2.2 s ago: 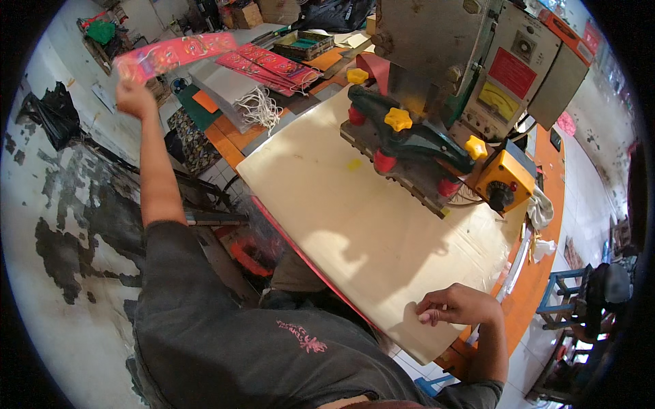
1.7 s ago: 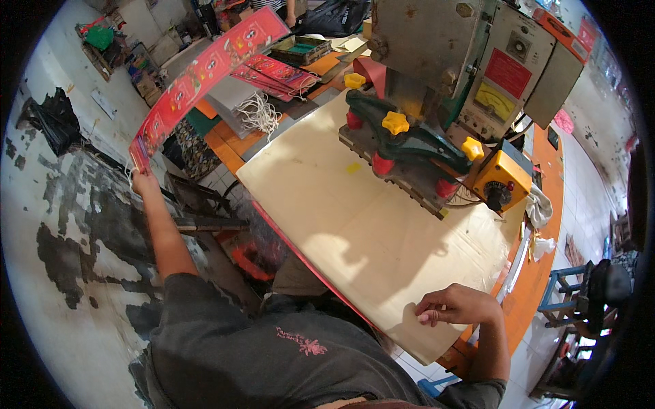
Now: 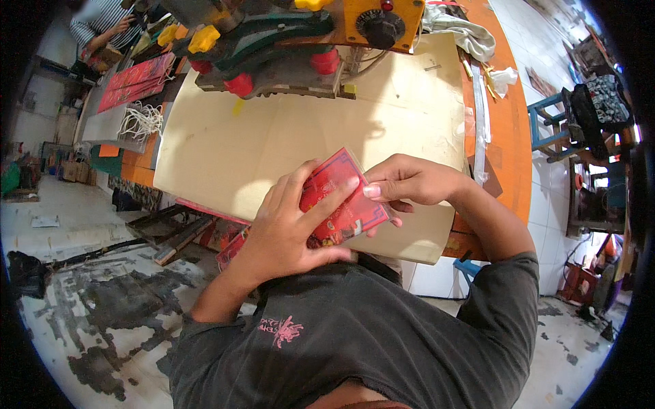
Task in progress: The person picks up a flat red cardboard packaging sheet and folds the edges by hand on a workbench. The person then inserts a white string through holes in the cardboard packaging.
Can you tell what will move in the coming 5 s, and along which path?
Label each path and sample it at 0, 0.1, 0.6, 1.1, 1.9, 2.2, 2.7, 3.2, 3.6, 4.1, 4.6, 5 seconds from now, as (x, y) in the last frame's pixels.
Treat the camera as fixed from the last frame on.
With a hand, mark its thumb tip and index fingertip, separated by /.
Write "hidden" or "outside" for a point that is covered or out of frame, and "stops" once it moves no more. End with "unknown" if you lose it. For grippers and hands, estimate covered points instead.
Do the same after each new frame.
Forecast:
long red printed packaging sleeve with string: (305, 213) (307, 209) (264, 230) (272, 212) (273, 213) (272, 210) (273, 209) (273, 211) stops
left hand: (348, 254)/(355, 180) (346, 235)/(351, 172) (303, 157)/(280, 119) (307, 127)/(283, 98) (306, 128)/(276, 100) (306, 128)/(277, 100) (304, 129)/(278, 102) (306, 127)/(279, 101) stops
right hand: (369, 190)/(366, 214) (368, 179)/(365, 205) (361, 192)/(359, 198) (362, 198)/(359, 199) (364, 195)/(362, 197) stops

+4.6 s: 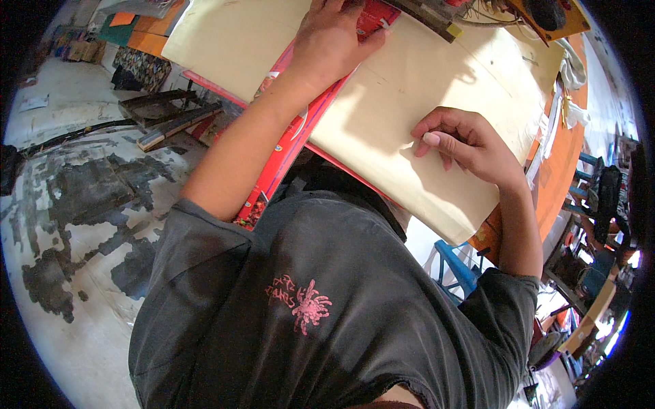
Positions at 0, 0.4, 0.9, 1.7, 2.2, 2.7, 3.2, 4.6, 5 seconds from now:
long red printed packaging sleeve with string: (301, 123) (302, 121) (300, 118) (302, 117) (296, 133) (295, 136) (294, 135) (297, 129) (297, 131)
left hand: (383, 33)/outside (381, 33)/outside (381, 37)/(367, 5) (384, 38)/(369, 7) (365, 63)/(361, 40) (338, 75)/(355, 54) (337, 76)/(350, 55) stops
right hand: (428, 136)/(419, 137) (429, 137)/(418, 136) (428, 138)/(417, 137) (429, 136)/(419, 136) (426, 137)/(416, 139) (424, 143)/(416, 140) (423, 149)/(428, 151) stops

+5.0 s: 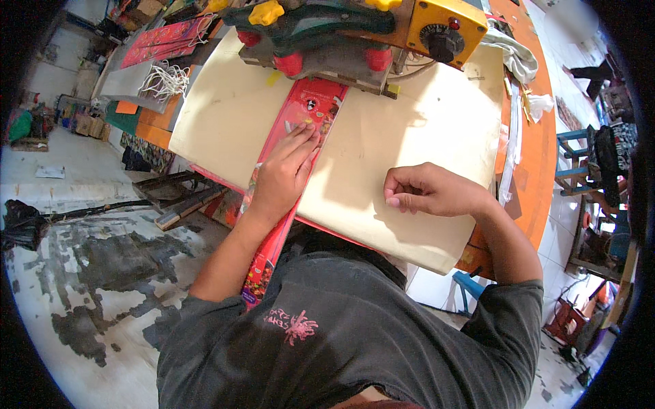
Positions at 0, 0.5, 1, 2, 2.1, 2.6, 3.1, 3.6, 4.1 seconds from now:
long red printed packaging sleeve with string: (289, 207) (288, 207) (287, 195) (294, 188) (295, 191) (297, 164) (303, 162) (303, 157) (299, 154)
left hand: (309, 156)/(317, 136) (310, 157)/(317, 138) (320, 142)/(319, 115) (339, 140)/(320, 95) (344, 149)/(333, 102) (361, 190)/(388, 142) (362, 188)/(392, 146) (356, 186)/(390, 145) (355, 178)/(383, 133)
right hand: (393, 202)/(396, 202) (393, 204)/(397, 203) (392, 203)/(395, 203) (392, 203)/(395, 203) (393, 201)/(396, 202) (406, 144)/(419, 134) (414, 132)/(414, 142) (417, 134)/(415, 144) (425, 159)/(423, 161)

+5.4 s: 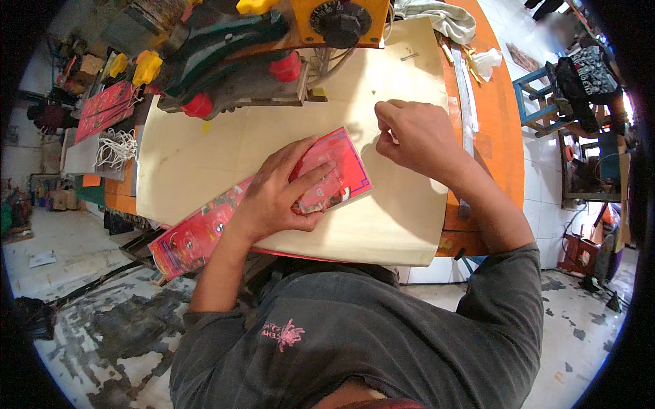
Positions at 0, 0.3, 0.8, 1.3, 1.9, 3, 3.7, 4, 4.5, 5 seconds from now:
long red printed packaging sleeve with string: (251, 202) (252, 207) (249, 201) (245, 198) (246, 196) (244, 204) (248, 200) (248, 203) (254, 204) (228, 169)
left hand: (313, 215)/(333, 165) (312, 224)/(340, 178) (309, 214)/(333, 171) (307, 216)/(331, 172) (307, 212)/(329, 169) (303, 226)/(327, 185) (305, 215)/(326, 174) (309, 213)/(327, 174) (310, 227)/(330, 182) (329, 275)/(331, 261)
right hand: (386, 136)/(392, 127) (394, 112)/(399, 105) (367, 170)/(377, 168) (365, 150)/(372, 141) (359, 161)/(362, 156) (404, 185)/(397, 194) (355, 169)/(365, 171) (353, 165)/(374, 168) (347, 169)/(336, 173) (365, 145)/(346, 149)

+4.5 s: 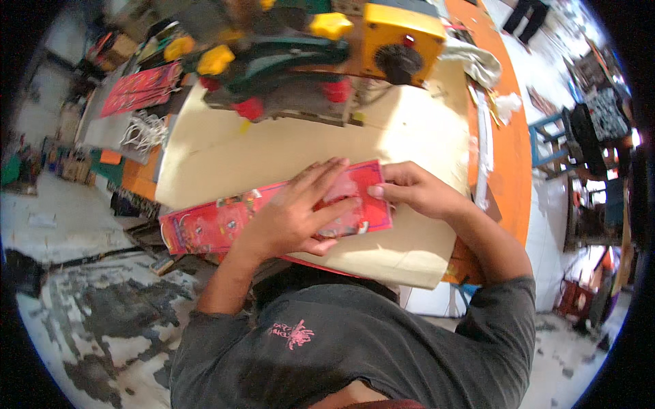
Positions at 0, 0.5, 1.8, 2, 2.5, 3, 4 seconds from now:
long red printed packaging sleeve with string: (268, 213) (249, 175) (168, 196) (159, 198) (277, 220) (255, 161) (135, 90)
left hand: (330, 240)/(357, 200) (344, 286)/(349, 272) (145, 218)/(144, 201) (169, 243)/(165, 228) (208, 231)/(205, 203) (255, 239)/(254, 211) (127, 128)/(119, 130)
right hand: (374, 190)/(361, 193) (394, 170)/(374, 172) (362, 212)/(349, 213) (381, 195)/(344, 202) (380, 227)/(369, 222) (396, 231)/(377, 211) (385, 262)/(354, 243)

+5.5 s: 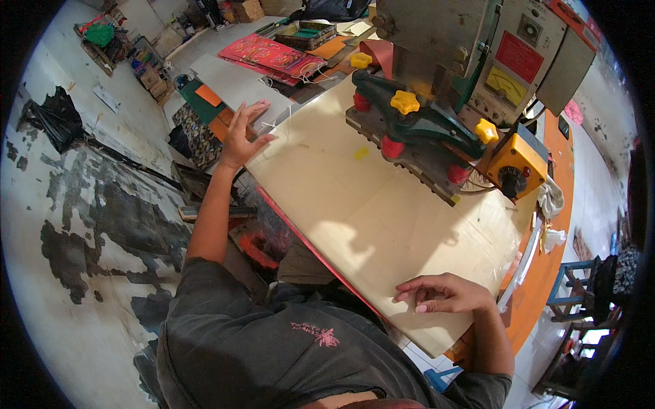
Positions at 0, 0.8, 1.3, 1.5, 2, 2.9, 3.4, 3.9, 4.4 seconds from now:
long red printed packaging sleeve with string: (237, 90) (270, 121) (315, 229) (329, 232) (361, 269) (225, 172) (248, 178) (322, 219) (333, 221)
left hand: (274, 130)/(266, 106) (257, 120)/(262, 103) (340, 195)/(355, 176) (360, 205)/(368, 191) (397, 248)/(403, 238) (192, 145)/(203, 104) (124, 99)/(129, 93) (186, 161)/(192, 157) (199, 177)/(202, 171)
right hand: (420, 310)/(401, 289) (418, 311)/(401, 289) (417, 310)/(401, 289) (426, 287)/(412, 272) (440, 259)/(437, 251) (429, 265)/(423, 257) (423, 307)/(404, 262) (426, 280)/(418, 277) (437, 261)/(434, 268)

